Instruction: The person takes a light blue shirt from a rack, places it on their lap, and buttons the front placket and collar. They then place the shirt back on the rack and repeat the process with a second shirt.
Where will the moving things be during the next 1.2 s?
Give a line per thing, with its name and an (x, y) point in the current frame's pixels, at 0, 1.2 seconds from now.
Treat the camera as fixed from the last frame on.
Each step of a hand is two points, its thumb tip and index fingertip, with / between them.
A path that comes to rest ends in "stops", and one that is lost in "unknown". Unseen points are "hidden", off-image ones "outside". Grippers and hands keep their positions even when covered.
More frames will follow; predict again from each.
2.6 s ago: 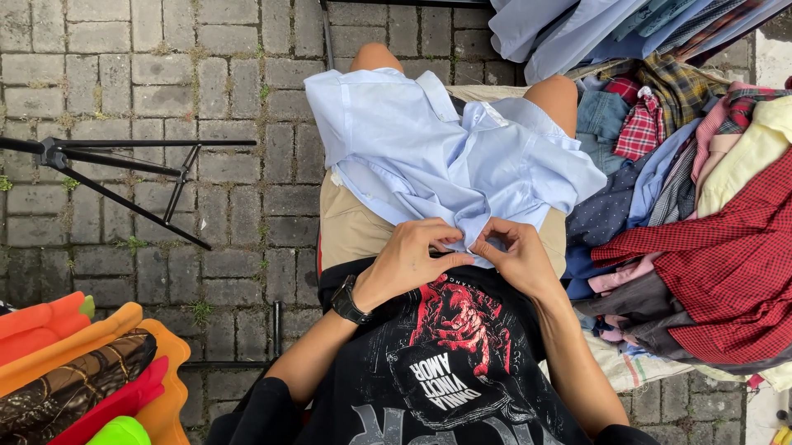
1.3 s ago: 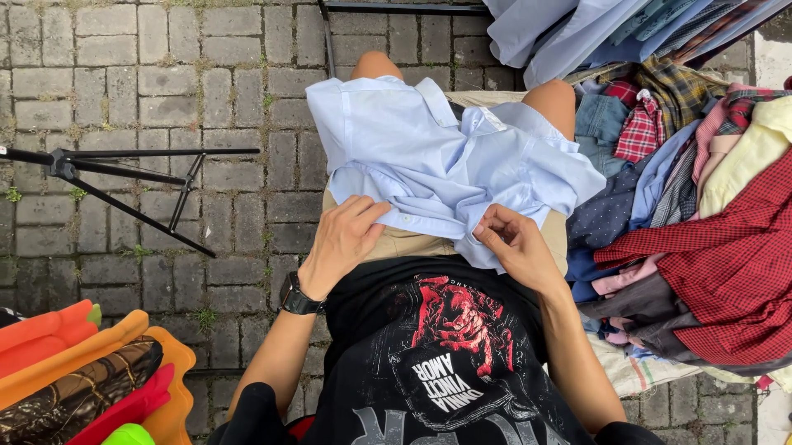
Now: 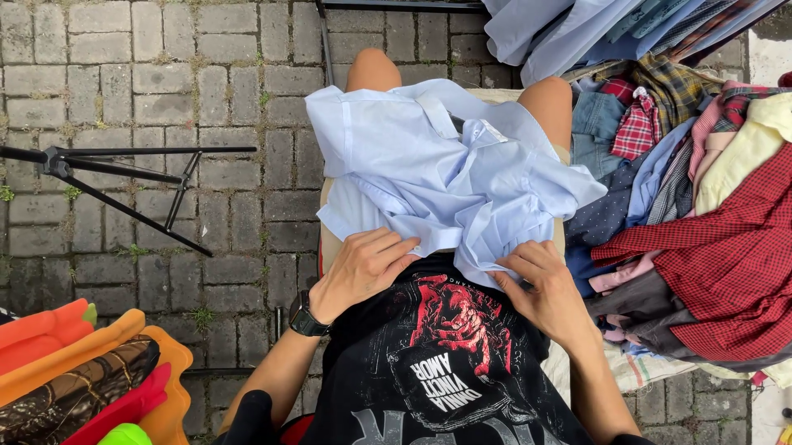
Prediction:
light blue button-up shirt: (452, 173) (435, 164)
black clothes hanger: (458, 124) (479, 61)
right hand: (493, 274)/(494, 268) (480, 99)/(498, 70)

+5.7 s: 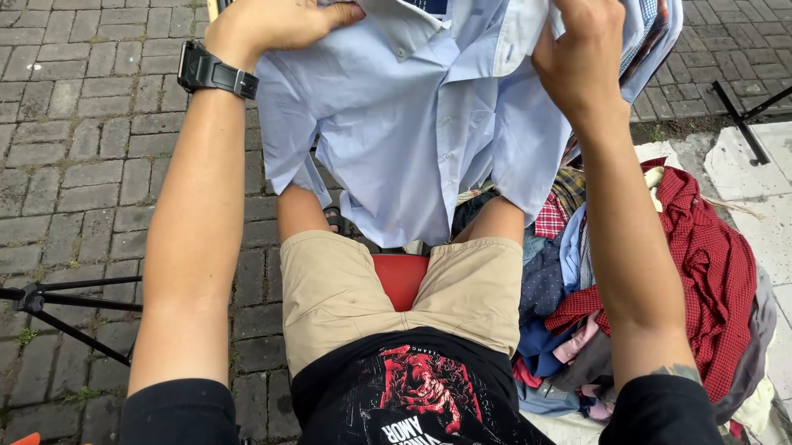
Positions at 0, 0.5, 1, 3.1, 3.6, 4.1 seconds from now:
light blue button-up shirt: hidden (398, 110) (400, 109) hidden (444, 80) (470, 170)
black clothes hanger: hidden outside (429, 7) hidden hidden hidden

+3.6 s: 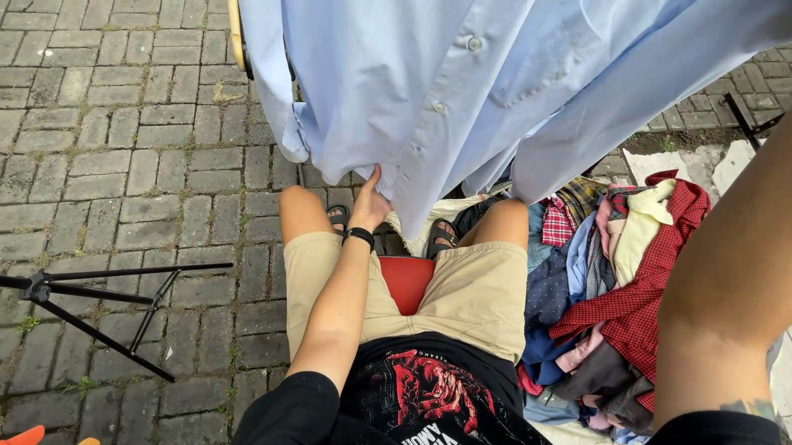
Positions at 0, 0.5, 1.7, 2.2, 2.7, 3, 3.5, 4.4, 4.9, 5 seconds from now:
light blue button-up shirt: (458, 87) (482, 179) (406, 253) stops
left hand: (382, 159)/(387, 165) (262, 256)/(277, 238) (361, 302)/(366, 305) (370, 313)/(369, 305) (369, 302)/(367, 304) (374, 300)/(374, 293) (367, 303)/(371, 282) (369, 298)/(374, 300) (377, 308)/(378, 289) (379, 308)/(378, 288)

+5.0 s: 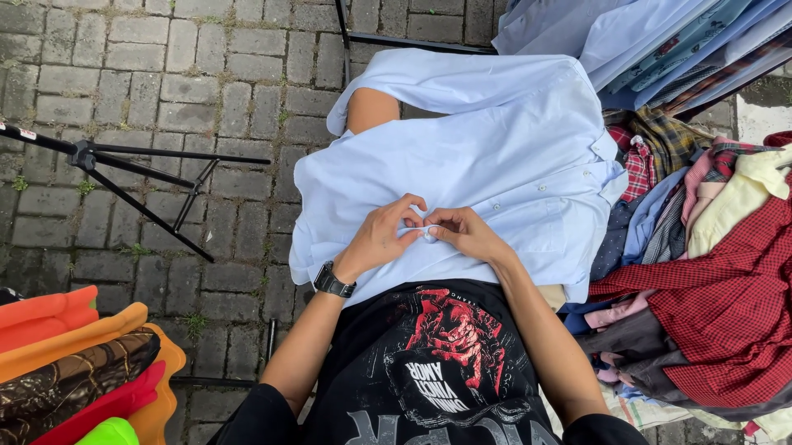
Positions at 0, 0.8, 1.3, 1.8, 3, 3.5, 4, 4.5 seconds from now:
left hand: (421, 234)/(425, 212) (424, 234)/(422, 226) (411, 226)/(414, 212) (370, 249)/(369, 243) (364, 242)/(368, 236) (366, 241)/(371, 235) (368, 258)/(372, 236) (361, 242)/(362, 210)
right hand: (422, 228)/(421, 233) (424, 212)/(424, 225) (421, 225)/(426, 217) (380, 253)/(380, 242) (375, 251)/(373, 254) (370, 244)/(364, 242) (372, 243)/(365, 237) (373, 241)/(365, 231)

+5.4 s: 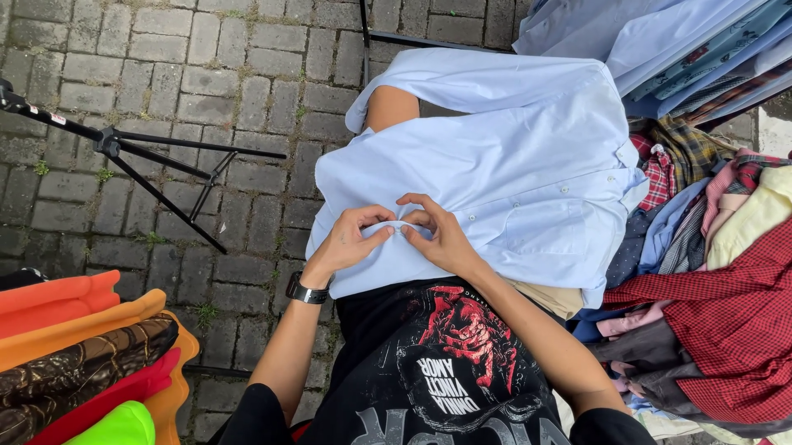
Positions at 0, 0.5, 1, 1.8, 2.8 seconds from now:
light blue button-up shirt: (483, 179) (484, 179) (478, 193) (537, 197) (637, 145)
black clothes hanger: hidden hidden hidden (775, 128) outside
left hand: (392, 229)/(398, 222) (389, 225)/(389, 226) (339, 239)/(333, 243) (376, 144)/(374, 128) outside
right hand: (404, 231)/(398, 203) (396, 235)/(398, 235) (639, 199)/(649, 208) (729, 190)/(730, 199) outside

